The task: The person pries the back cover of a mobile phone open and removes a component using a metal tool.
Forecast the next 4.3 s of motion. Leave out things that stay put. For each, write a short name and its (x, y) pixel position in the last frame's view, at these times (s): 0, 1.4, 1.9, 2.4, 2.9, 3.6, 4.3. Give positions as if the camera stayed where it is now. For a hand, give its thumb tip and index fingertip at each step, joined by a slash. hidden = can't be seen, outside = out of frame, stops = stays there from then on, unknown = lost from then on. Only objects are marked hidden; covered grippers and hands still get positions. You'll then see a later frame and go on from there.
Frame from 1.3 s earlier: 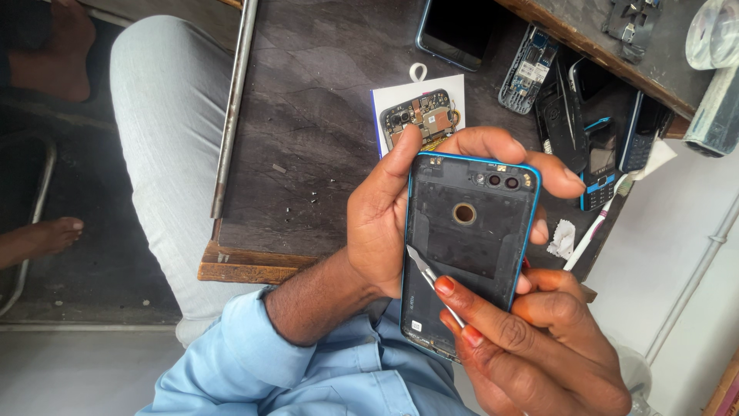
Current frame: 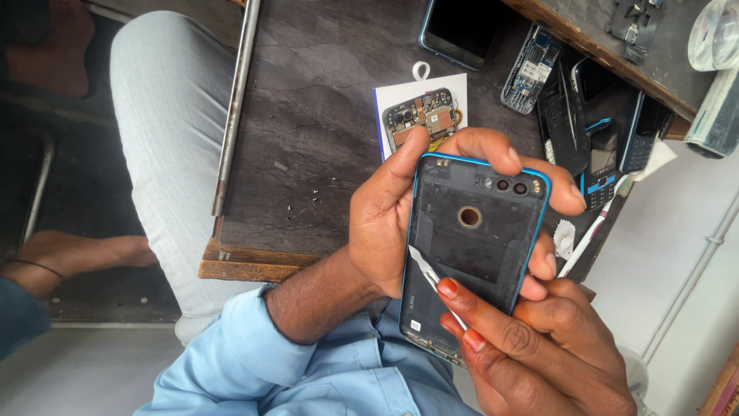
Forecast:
right hand: (451, 318)/(460, 328) (456, 318)/(464, 334) (458, 319)/(469, 323) (464, 326)/(470, 326) (453, 311)/(465, 327) (448, 324)/(455, 325) (450, 322)/(460, 330)

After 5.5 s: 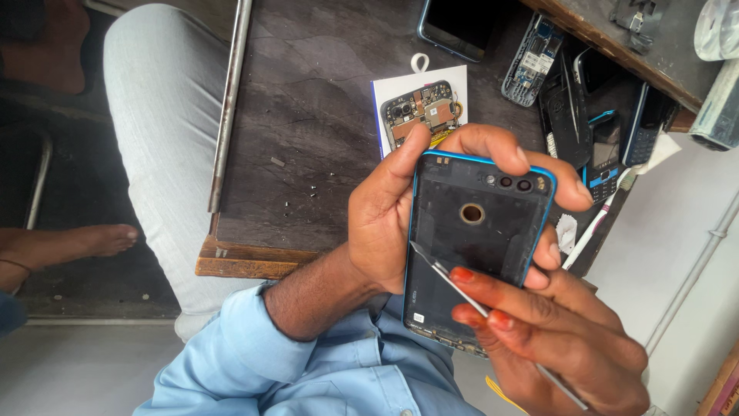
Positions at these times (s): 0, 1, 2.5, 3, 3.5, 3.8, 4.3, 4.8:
metal scalpel pry tool: (497, 325) (506, 322) (509, 329) (514, 330) (515, 330) (518, 327) (521, 328) (642, 325)
left hand: (417, 119)/(494, 183) (418, 118)/(496, 181) (421, 117)/(497, 183) (421, 118)/(497, 185) (420, 118)/(497, 185) (422, 117)/(497, 183) (421, 115)/(497, 185) (405, 116)/(490, 163)
right hand: (467, 323)/(497, 322) (463, 308)/(508, 305) (458, 311)/(502, 316) (461, 312)/(504, 315) (463, 313)/(505, 318) (469, 300)/(511, 306) (479, 303)/(514, 308) (595, 302)/(646, 302)

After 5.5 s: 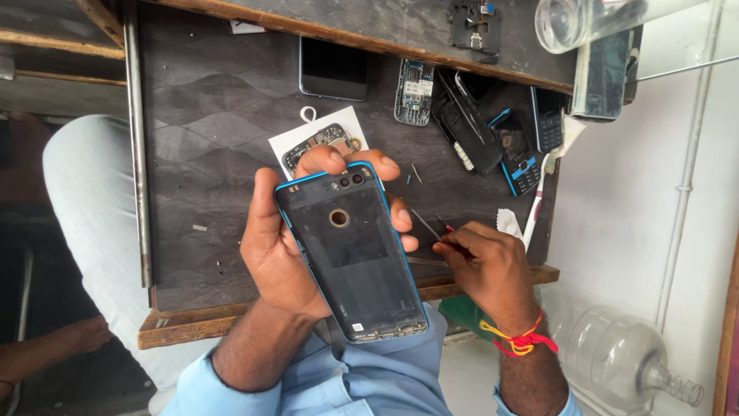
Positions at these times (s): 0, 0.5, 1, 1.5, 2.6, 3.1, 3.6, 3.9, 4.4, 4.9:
blue-edged phone back cover: (351, 252) (358, 255) (358, 252) (356, 250) (355, 287) (354, 286) (350, 291) stops
metal scalpel pry tool: (436, 263) hidden hidden hidden hidden hidden hidden hidden hidden (519, 254)
left hand: (261, 169)/(335, 178) (273, 174)/(351, 187) (281, 183)/(367, 190) (282, 185)/(363, 181) (295, 163)/(348, 193) (296, 162)/(345, 194) (293, 165)/(347, 193) (298, 164)/(350, 194) (299, 166)/(350, 196) (291, 167)/(340, 200)
right hand: (440, 245)/(445, 237) (394, 299)/(388, 290) (341, 281)/(333, 263) (331, 278)/(336, 261) (491, 346)/(499, 337) (493, 378)/(505, 362) (470, 270)/(470, 260) (448, 243)/(448, 224) (435, 244)/(440, 235) (504, 254)/(510, 246)

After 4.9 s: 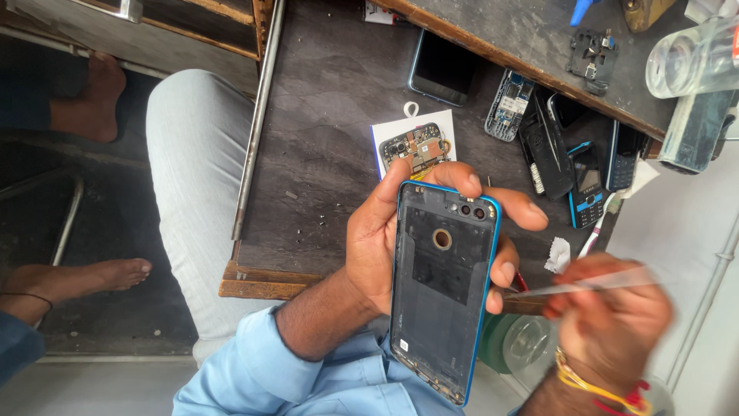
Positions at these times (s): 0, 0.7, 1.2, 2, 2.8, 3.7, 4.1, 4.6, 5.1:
blue-edged phone back cover: (442, 290) (449, 291) (455, 289) stops
metal scalpel pry tool: (589, 285) (515, 332) (518, 330) (524, 326) (517, 320) (522, 317) stops
left hand: (400, 156)/(459, 199) (407, 157)/(466, 213) (416, 158)/(480, 216) (418, 156)/(477, 213) stops
right hand: (574, 282)/(580, 275) (489, 313)/(500, 300) (493, 308)/(505, 301) (487, 296)/(496, 288) (483, 297)/(513, 283) (489, 294)/(518, 280) (486, 290)/(515, 278) (490, 289)/(516, 278) (486, 288)/(522, 276)

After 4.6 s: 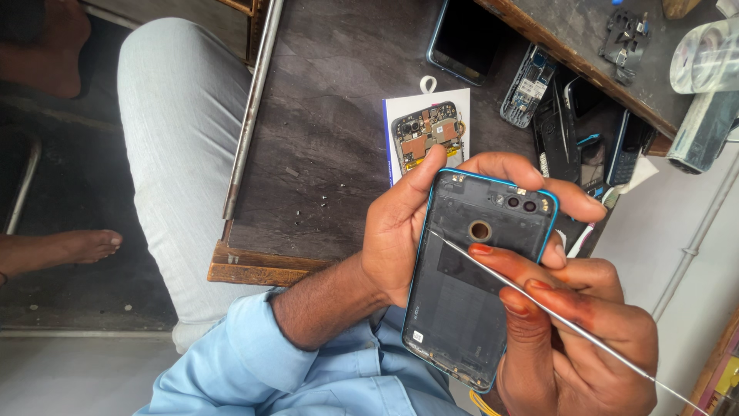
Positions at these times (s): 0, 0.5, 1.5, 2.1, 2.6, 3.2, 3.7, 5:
blue-edged phone back cover: (478, 280) (477, 279) (478, 278) (479, 278) (479, 276) (479, 278) (479, 285) (535, 356)
metal scalpel pry tool: (553, 314) (555, 314) (557, 309) (557, 311) (558, 308) (564, 309) (564, 309) outside
left hand: (440, 137)/(510, 198) (439, 137)/(512, 198) (439, 137)/(513, 195) (440, 138)/(514, 197) (441, 136)/(517, 198) (438, 139)/(514, 199) (438, 142)/(515, 203) (458, 204)/(594, 236)
right hand: (518, 286)/(547, 275) (514, 284)/(555, 274) (520, 281)/(565, 272) (521, 281)/(561, 270) (519, 277)/(558, 270) (519, 278)/(549, 272) (518, 287)/(544, 276) outside

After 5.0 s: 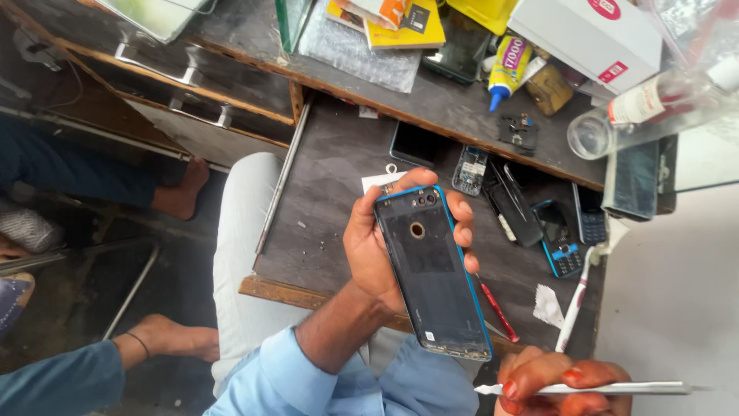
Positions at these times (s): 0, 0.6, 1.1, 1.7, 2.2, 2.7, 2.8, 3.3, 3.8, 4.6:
blue-edged phone back cover: (432, 272) (432, 294) (409, 285) (402, 274) stops
metal scalpel pry tool: (589, 388) (447, 405) (427, 380) (422, 352) (416, 352) (406, 353) (405, 351) (411, 347) (414, 348) (429, 348)
left hand: (373, 187)/(428, 184) (371, 197)/(426, 204) (350, 196)/(399, 196) (346, 195)/(396, 195) (346, 198)/(397, 202) (351, 202)/(398, 210) (353, 202)/(400, 211) (354, 202)/(403, 212) stops
right hand: (601, 405)/(580, 370) (454, 414)/(451, 382) (419, 382)/(424, 381) (413, 356)/(415, 345) (412, 360)/(412, 347) (398, 362)/(397, 342) (396, 357)/(396, 340) (401, 350)/(401, 333) (406, 352)/(408, 337) (426, 351)/(423, 335)

